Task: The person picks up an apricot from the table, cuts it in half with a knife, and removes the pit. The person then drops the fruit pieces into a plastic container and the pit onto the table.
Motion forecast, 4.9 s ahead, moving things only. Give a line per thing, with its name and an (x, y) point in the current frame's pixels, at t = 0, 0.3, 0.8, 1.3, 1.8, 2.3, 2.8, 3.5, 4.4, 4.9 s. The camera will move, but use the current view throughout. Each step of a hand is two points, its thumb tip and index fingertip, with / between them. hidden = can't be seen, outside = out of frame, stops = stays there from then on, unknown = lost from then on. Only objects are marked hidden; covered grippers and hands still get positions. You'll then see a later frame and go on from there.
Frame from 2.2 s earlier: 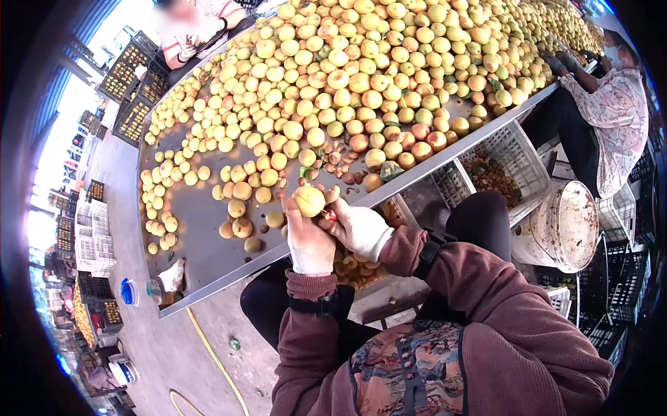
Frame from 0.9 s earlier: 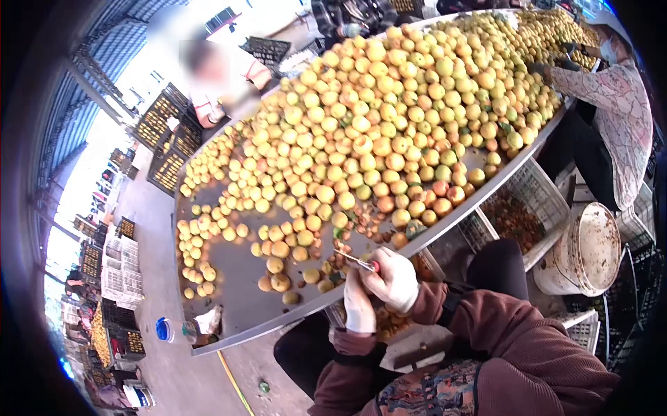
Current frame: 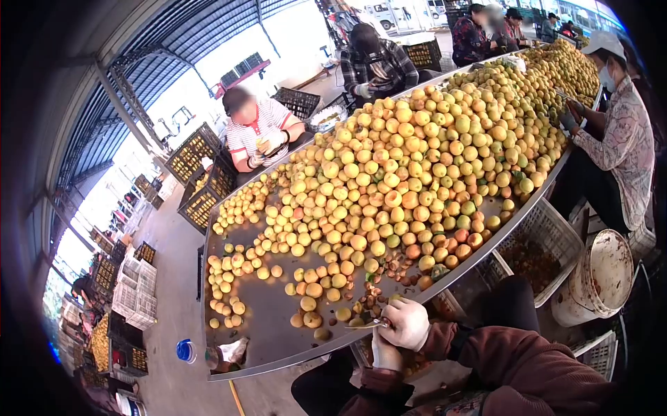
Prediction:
curved knife with red handle: (375, 323) (377, 355) (416, 279) (423, 282) (421, 268) (414, 269) (391, 328) (388, 273) (379, 288) (381, 296)
yellow apricot: hidden (381, 321) (392, 325) (402, 327) (406, 323) (397, 321) (391, 334) hidden hidden hidden
yellow apricot: (343, 313) (343, 313) (343, 313) (343, 313) (343, 313) (343, 313) (343, 313) hidden (365, 291) (363, 290)
left hand: (373, 321)/(387, 311) (372, 329)/(381, 317) (410, 330)/(380, 310) (394, 323)/(399, 313) (401, 322)/(404, 310) (389, 318)/(394, 306) (377, 311)/(385, 305) (352, 312)/(335, 313) (370, 299)/(360, 282) (372, 296)/(358, 280)
right hand: (381, 329)/(387, 318) (384, 351)/(383, 337) (402, 286)/(403, 296) (394, 278)/(405, 289) (409, 257)/(417, 269) (404, 258)/(412, 272) (390, 328)/(388, 313) (388, 284)/(391, 288) (385, 302)/(388, 299) (381, 306)/(386, 301)

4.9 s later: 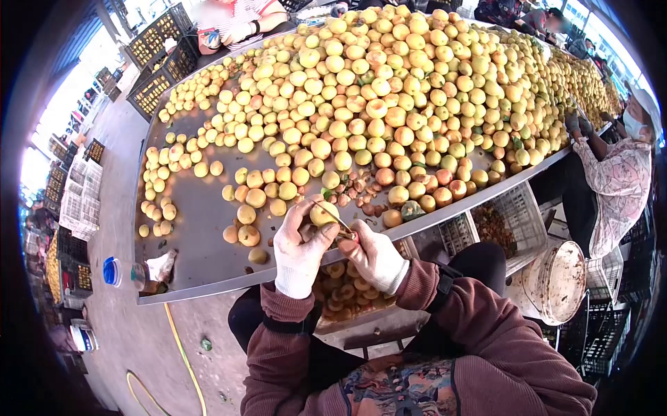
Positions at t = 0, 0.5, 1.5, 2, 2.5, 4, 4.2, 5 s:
curved knife with red handle: (345, 228) (345, 229) (342, 221) (354, 189) (337, 218) (416, 169) (405, 168) (397, 177)
yellow apricot: (323, 214) (327, 215) (330, 208) (337, 228) (343, 246) (359, 224) (329, 206) (318, 206)
left hand: (336, 227)/(320, 200) (340, 225)/(322, 200) (335, 209)/(339, 202) (341, 215)/(342, 213) (347, 228)/(348, 218) (353, 220)/(354, 207) (337, 202)/(337, 200) (328, 204)/(328, 200)
right hand: (343, 243)/(350, 236) (338, 244)/(346, 226) (338, 234)/(350, 203) (352, 203)/(360, 210) (347, 228)/(356, 220) (399, 164)/(400, 184) (386, 168)/(386, 191) (381, 190)/(381, 190)

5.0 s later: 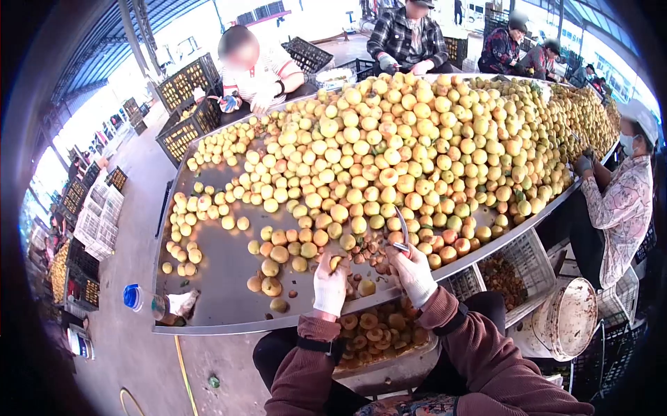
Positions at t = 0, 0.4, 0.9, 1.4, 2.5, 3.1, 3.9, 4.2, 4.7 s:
curved knife with red handle: (403, 240) (400, 248) (390, 255) (371, 273) (373, 274) (365, 276) (371, 271) (368, 271) (364, 274)
yellow apricot: (366, 287) (365, 288) (366, 264) (360, 265) (360, 281) (348, 268) (361, 262) (355, 260) (351, 255)
left hand: (345, 263)/(345, 259) (377, 293)/(361, 280) (370, 268)/(364, 257) (360, 273)/(356, 254) (365, 284)/(366, 277) (336, 271)/(348, 254) (348, 265)/(364, 254) (342, 264)/(357, 252) (347, 261)/(341, 242)
right hand: (390, 251)/(389, 251) (391, 257)/(388, 257) (388, 266)/(383, 264) (375, 289)/(369, 270) (369, 287)/(373, 282) (364, 290)/(369, 286) (366, 285)/(371, 273) (362, 285)/(368, 274) (359, 284)/(370, 276)

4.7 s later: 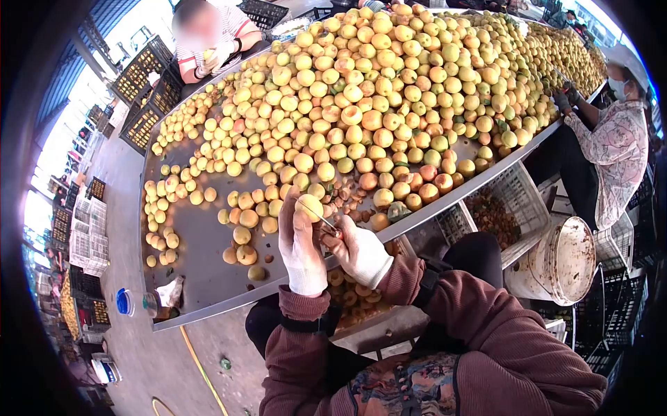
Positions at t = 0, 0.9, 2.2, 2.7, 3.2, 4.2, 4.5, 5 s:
curved knife with red handle: (330, 227) (338, 214) (328, 251) (351, 213) (347, 218) (405, 186) (403, 180) (392, 181)
yellow apricot: (308, 208) (327, 222) hidden (333, 243) (337, 254) (358, 245) (358, 246) (346, 237)
left hand: (302, 216)/(297, 194) (329, 236)/(319, 214) (363, 281)/(349, 251) (323, 246)/(326, 237) (328, 239)/(337, 236) (348, 243)/(356, 233) (349, 242)/(357, 234) (351, 248)/(341, 226)
right hand: (326, 240)/(339, 228) (329, 237)/(337, 198) (333, 261)/(341, 246) (342, 230)/(340, 227) (342, 234)/(342, 233) (378, 183)/(383, 212) (382, 175)/(385, 207) (385, 158)/(385, 179)

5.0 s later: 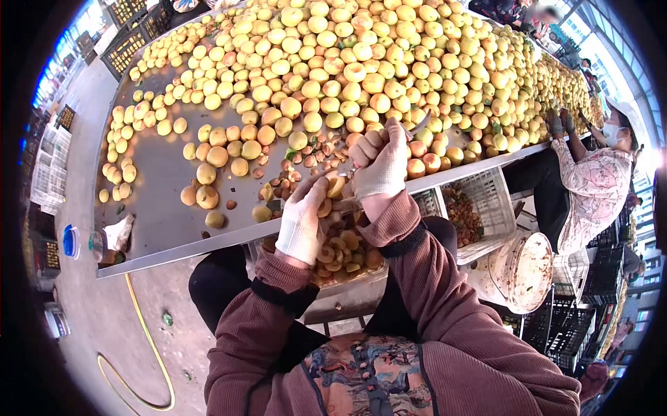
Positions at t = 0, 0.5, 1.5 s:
curved knife with red handle: (396, 142) (439, 140) (316, 194)
yellow apricot: (331, 192) (336, 246) hidden
yellow apricot: (215, 219) (215, 219) (283, 183)
left hand: (334, 205)/(327, 179) (344, 242)/(346, 227) (259, 182)/(286, 175)
right hand: (394, 118)/(389, 139) (432, 124)/(429, 147) (315, 213)/(314, 210)

